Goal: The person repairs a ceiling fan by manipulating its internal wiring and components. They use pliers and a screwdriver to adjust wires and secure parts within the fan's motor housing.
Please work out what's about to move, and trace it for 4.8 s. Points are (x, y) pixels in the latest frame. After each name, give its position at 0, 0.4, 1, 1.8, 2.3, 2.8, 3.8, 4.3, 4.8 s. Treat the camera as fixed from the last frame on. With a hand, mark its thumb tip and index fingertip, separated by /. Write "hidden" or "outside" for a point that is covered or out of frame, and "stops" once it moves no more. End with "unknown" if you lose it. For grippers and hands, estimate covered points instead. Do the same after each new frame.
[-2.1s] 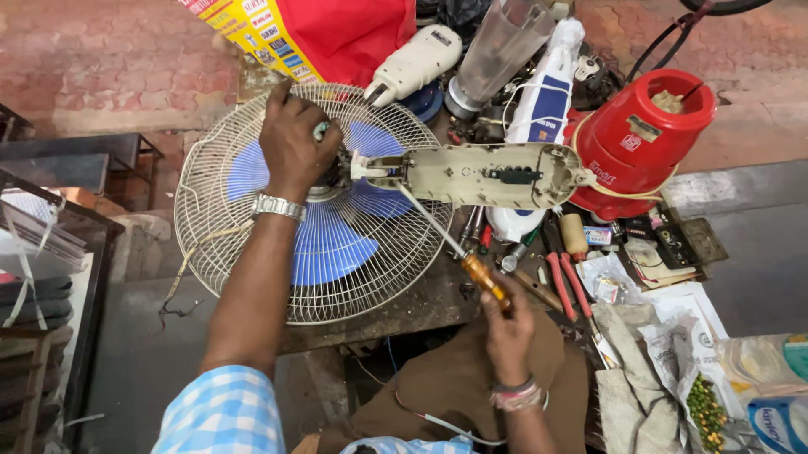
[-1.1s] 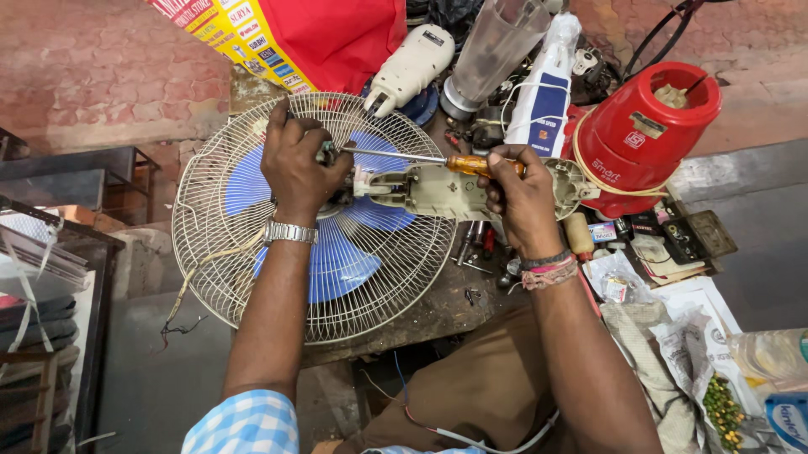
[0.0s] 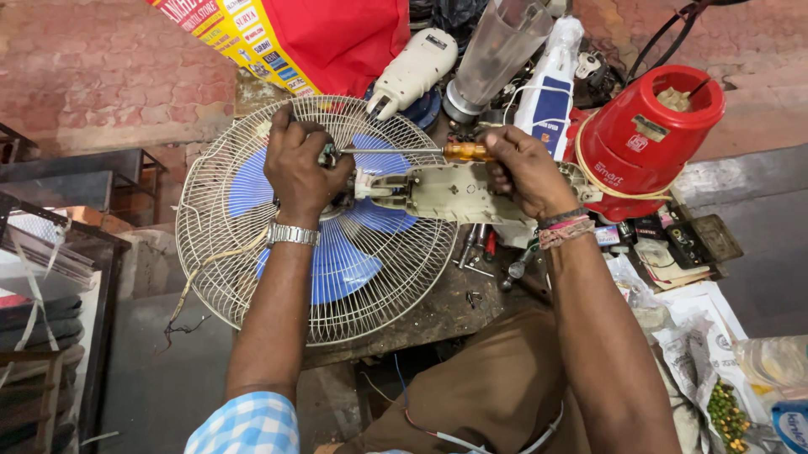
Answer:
orange-handled screwdriver: (443, 151) (444, 153) (445, 155) (444, 156) (444, 149) (444, 157) (445, 166) (448, 154) (464, 179)
left hand: (340, 152)/(327, 142) (343, 151)/(329, 143) (344, 150)/(330, 142) (347, 159)/(342, 136) (340, 159)/(339, 143) (339, 159)/(339, 141) (343, 158)/(346, 141) (347, 159)/(348, 141) (360, 167)/(357, 157)
right hand: (492, 138)/(486, 146) (493, 134)/(485, 134) (496, 143)/(482, 143) (501, 131)/(478, 145) (499, 149)/(495, 130) (505, 139)/(480, 139) (507, 144)/(481, 152) (492, 154)/(494, 129) (517, 182)/(507, 178)

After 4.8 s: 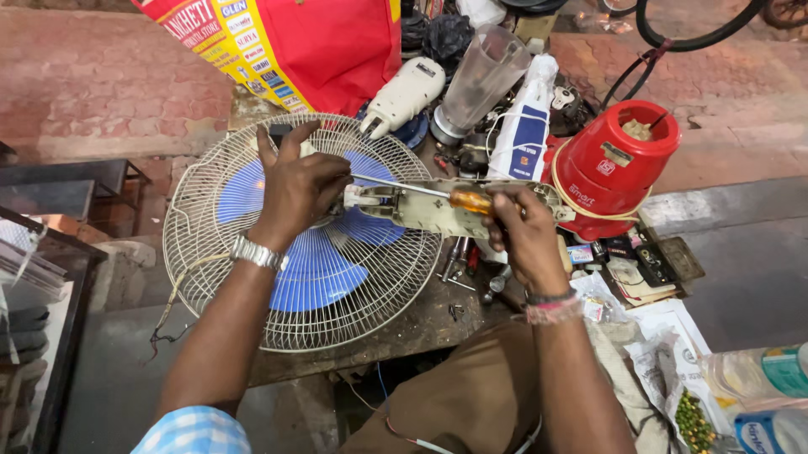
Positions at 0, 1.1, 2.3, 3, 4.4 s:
orange-handled screwdriver: (448, 195) (521, 276) (501, 277) (458, 271) (410, 181)
cream plastic fan mounting base: (463, 212) (463, 212) (480, 192) (473, 207) (541, 229)
left hand: (350, 180)/(347, 170) (439, 332)/(439, 327) (446, 181)/(450, 143) (385, 206)/(384, 160) (398, 198)/(378, 135)
right hand: (498, 200)/(489, 196) (551, 311)/(546, 295) (501, 321)/(505, 294) (480, 312)/(490, 294) (402, 189)/(427, 173)

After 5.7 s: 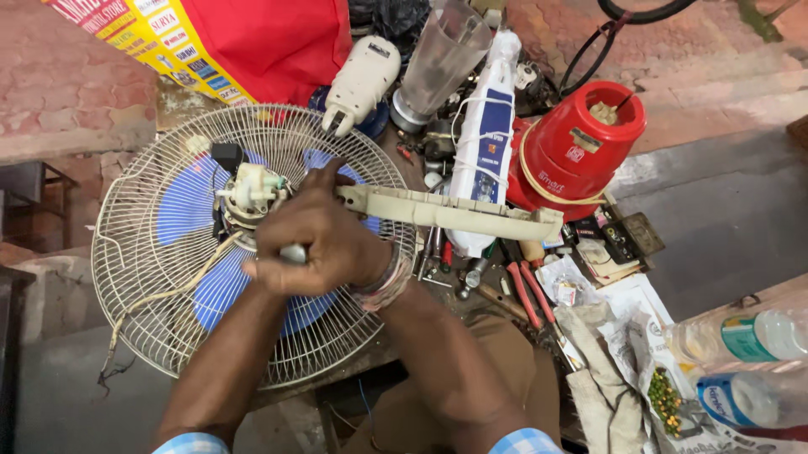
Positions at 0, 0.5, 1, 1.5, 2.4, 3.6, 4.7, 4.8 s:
orange-handled screwdriver: (294, 253) (365, 235) hidden hidden (413, 211) (487, 228) (529, 273) (549, 292)
cream plastic fan mounting base: (452, 213) (458, 213) (465, 207) (464, 206) (418, 206) (440, 225) (450, 226) (451, 226)
left hand: (331, 197)/(342, 164) (352, 200)/(346, 161) (348, 198)/(336, 161) (362, 196)/(350, 174) (334, 192)/(332, 142) (353, 244)/(343, 204) (417, 224)/(447, 183) (422, 233)/(452, 183)
right hand: (259, 273)/(286, 266) (336, 204)/(330, 217) (326, 229)/(365, 203) (329, 229)/(313, 207) (442, 230)/(439, 208) (509, 248)/(524, 236) (569, 265)/(628, 238) (595, 288)/(660, 266)

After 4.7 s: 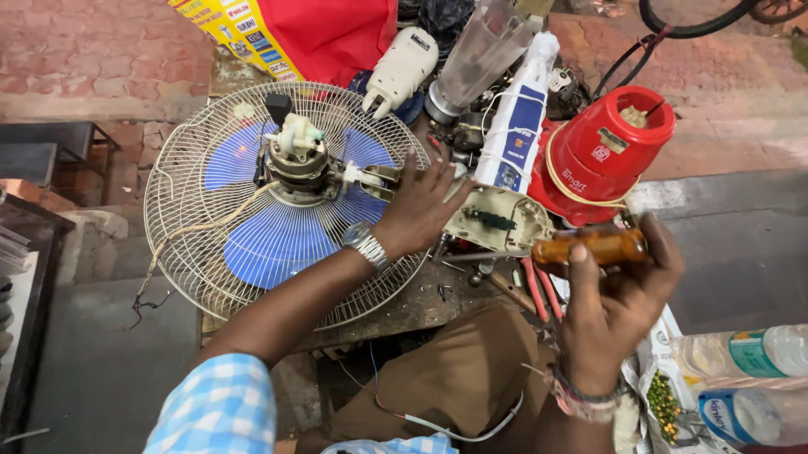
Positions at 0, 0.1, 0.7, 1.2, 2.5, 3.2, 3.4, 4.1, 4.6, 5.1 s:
orange-handled screwdriver: (543, 252) (560, 272) (582, 282) (421, 125) (406, 134) (404, 136) (410, 135) (406, 136) (434, 124) (381, 189)
cream plastic fan mounting base: (470, 213) (471, 213) (482, 209) (467, 219) (479, 234) (469, 230) (463, 228) (472, 228) (476, 228) (492, 233)
left hand: (438, 209)/(471, 171) (442, 217)/(477, 172) (442, 216)/(477, 191) (453, 236)/(469, 212) (455, 264)/(470, 247) (459, 256)/(477, 236) (455, 256)/(476, 236) (459, 257)/(478, 236) (461, 256)/(480, 235) (464, 266)/(473, 240)
right hand: (582, 247)/(642, 226) (605, 271)/(671, 255) (627, 286)/(711, 282) (433, 109)/(462, 53) (417, 77)/(421, 71) (413, 117)/(412, 114) (383, 101)/(411, 74) (413, 129)/(411, 85) (445, 94)/(466, 38) (384, 193)/(385, 186)

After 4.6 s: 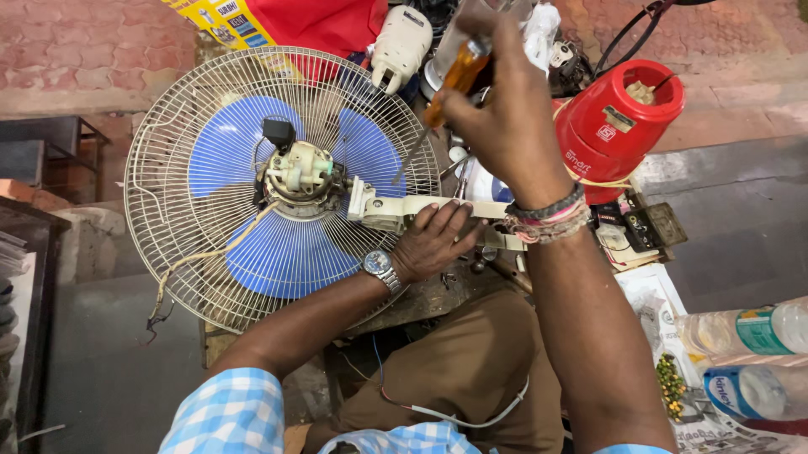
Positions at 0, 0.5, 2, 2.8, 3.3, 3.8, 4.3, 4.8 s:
orange-handled screwdriver: (434, 116) (380, 180) (495, 309) (473, 295) (456, 283) (443, 283) stops
cream plastic fan mounting base: (477, 213) (493, 217) (472, 198) (470, 195) (459, 196) (450, 195) (471, 189) (472, 199)
left hand: (463, 243)/(482, 221) (467, 252)/(475, 225) (433, 210)/(474, 160) (442, 220)/(474, 162) (290, 121)/(245, 89) (293, 129)/(257, 99) (300, 131)/(253, 99) (310, 139)/(266, 102)
right hand: (443, 79)/(465, 17) (383, 183)/(383, 175) (430, 286)/(434, 286) (419, 296)/(408, 287) (419, 289)/(415, 275) (451, 240)/(456, 160) (477, 237)/(467, 150) (481, 245)/(471, 167)

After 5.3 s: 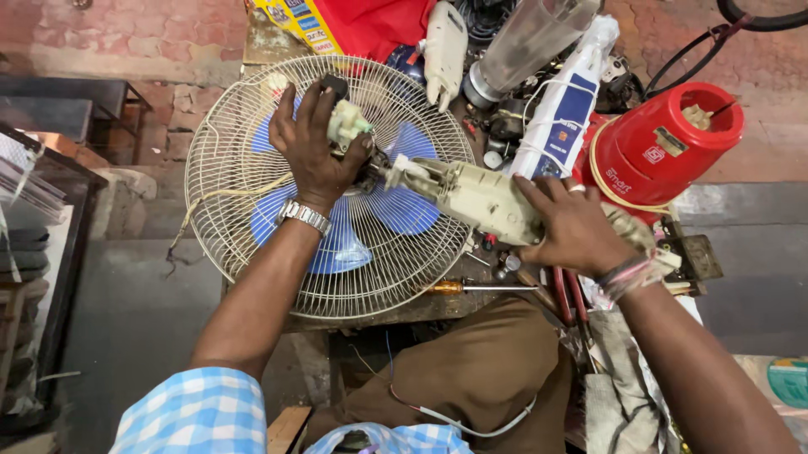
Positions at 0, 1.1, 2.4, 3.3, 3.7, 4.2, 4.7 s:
cream plastic fan mounting base: (505, 208) (503, 233) (523, 243) (529, 230) (505, 228) (529, 230) (556, 226)
left hand: (365, 135)/(329, 90) (378, 134)/(346, 89) (385, 140)/(354, 94) (386, 141)/(352, 97) (381, 135)/(354, 99) (385, 137)/(353, 97) (389, 140)/(355, 100)
right hand: (522, 258)/(520, 173) (506, 284)/(515, 197) (527, 298)/(519, 226) (536, 287)/(530, 203) (514, 283)/(519, 197) (416, 206)/(420, 161) (411, 196)/(415, 157)

